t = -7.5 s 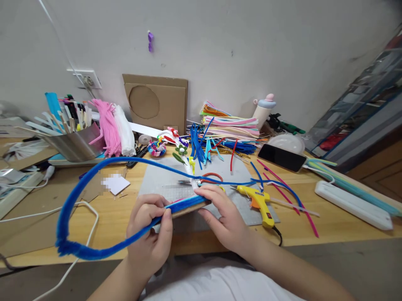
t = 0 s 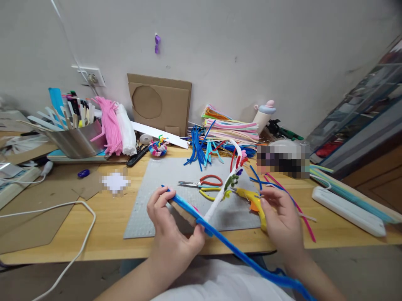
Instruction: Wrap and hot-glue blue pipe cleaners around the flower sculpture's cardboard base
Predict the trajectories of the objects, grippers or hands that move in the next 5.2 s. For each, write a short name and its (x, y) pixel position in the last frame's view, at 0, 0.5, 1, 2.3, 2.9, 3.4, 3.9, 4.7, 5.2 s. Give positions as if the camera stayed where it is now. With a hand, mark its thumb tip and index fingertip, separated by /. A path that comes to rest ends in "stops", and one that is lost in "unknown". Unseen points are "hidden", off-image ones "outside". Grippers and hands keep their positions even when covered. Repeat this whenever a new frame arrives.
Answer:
flower sculpture with round cardboard base: (187, 215) (189, 215) (188, 215) (199, 215) stops
long blue pipe cleaner: (246, 260) (265, 245) (265, 246) (266, 261) (269, 264) stops
yellow hot glue gun: (254, 201) (255, 200) (284, 197) (258, 213) (262, 216) (266, 219) (258, 219) (273, 228) (275, 228)
left hand: (193, 219)/(175, 193) (194, 218)/(176, 194) (194, 218)/(176, 193) (216, 225)/(191, 203) (217, 224)/(194, 203) (214, 223)/(191, 203) (216, 223)/(192, 202) (211, 223)/(189, 202) (210, 223)/(190, 203)
right hand: (264, 197)/(260, 194) (257, 211)/(262, 214) (282, 207)/(283, 205) (242, 220)/(248, 226) unknown

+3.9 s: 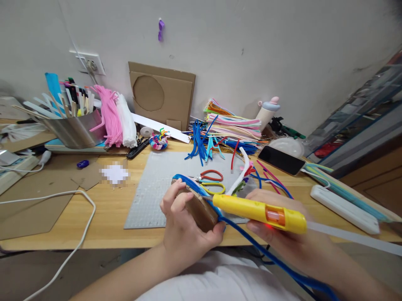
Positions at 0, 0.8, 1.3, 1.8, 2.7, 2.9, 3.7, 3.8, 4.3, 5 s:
flower sculpture with round cardboard base: (200, 207) (199, 207) (199, 207) (197, 205) (190, 203) (191, 203) (193, 205) (193, 205) (195, 209) (195, 208)
long blue pipe cleaner: (270, 255) (269, 257) (271, 255) (274, 248) (268, 233) (273, 239) (290, 188) (276, 183) (242, 178) (232, 180)
yellow hot glue gun: (262, 212) (275, 222) (279, 222) (311, 209) (250, 187) (254, 186) stops
left hand: (217, 216)/(195, 195) (212, 216)/(192, 194) (212, 216)/(192, 195) (210, 214)/(189, 193) (200, 209)/(175, 193) (201, 209)/(177, 192) (207, 212)/(182, 193) (209, 212)/(183, 193) (212, 214)/(185, 194) (211, 215)/(186, 196)
right hand: (245, 220)/(249, 224) (256, 228)/(267, 237) (264, 229)/(278, 240) (292, 219)/(294, 213) (256, 189)/(253, 186) (262, 237)/(251, 191) (246, 170)/(227, 180) (232, 166)/(216, 177) (191, 162)/(187, 178) (182, 169)/(181, 181)

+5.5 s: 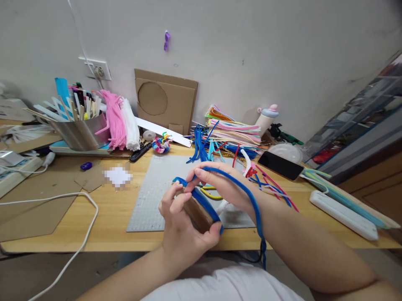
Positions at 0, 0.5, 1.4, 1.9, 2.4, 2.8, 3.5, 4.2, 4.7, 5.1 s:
long blue pipe cleaner: (236, 181) (236, 184) (236, 191) (233, 196) (236, 194) (232, 199) stops
left hand: (212, 216)/(190, 195) (210, 216)/(192, 193) (210, 215)/(192, 193) (206, 218)/(186, 192) (189, 219)/(195, 197) (191, 217)/(196, 194) (191, 219)/(198, 203) (198, 228)/(205, 212) (205, 239)/(209, 223) (206, 245)/(211, 225)
right hand: (192, 172)/(189, 184) (191, 177)/(187, 180) (195, 178)/(188, 181) (192, 180)/(185, 182) (196, 185)/(191, 178) (196, 186)/(189, 180) stops

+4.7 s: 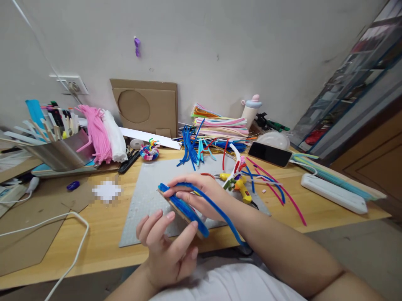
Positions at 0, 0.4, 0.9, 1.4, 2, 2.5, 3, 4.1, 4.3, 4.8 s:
flower sculpture with round cardboard base: (183, 210) (184, 210) (183, 210) (185, 211) (187, 214) (184, 212) (194, 221) (187, 213) (187, 213) (184, 212)
left hand: (191, 244)/(196, 227) (192, 251)/(197, 229) (176, 232)/(179, 231) (183, 215)/(184, 217) (176, 217)/(180, 221) (177, 221)/(182, 225) (188, 211)/(186, 221) (182, 216)/(189, 221) (180, 213)/(183, 219) (134, 198)/(136, 202)

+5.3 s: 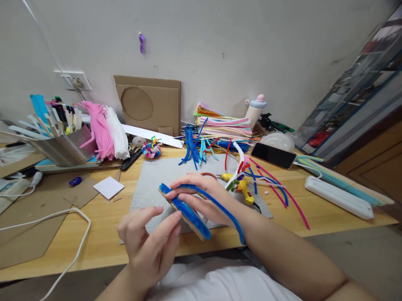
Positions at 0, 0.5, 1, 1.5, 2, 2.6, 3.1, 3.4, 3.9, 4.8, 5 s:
left hand: (166, 221)/(176, 216) (168, 229)/(181, 214) (168, 223)/(180, 207) unknown

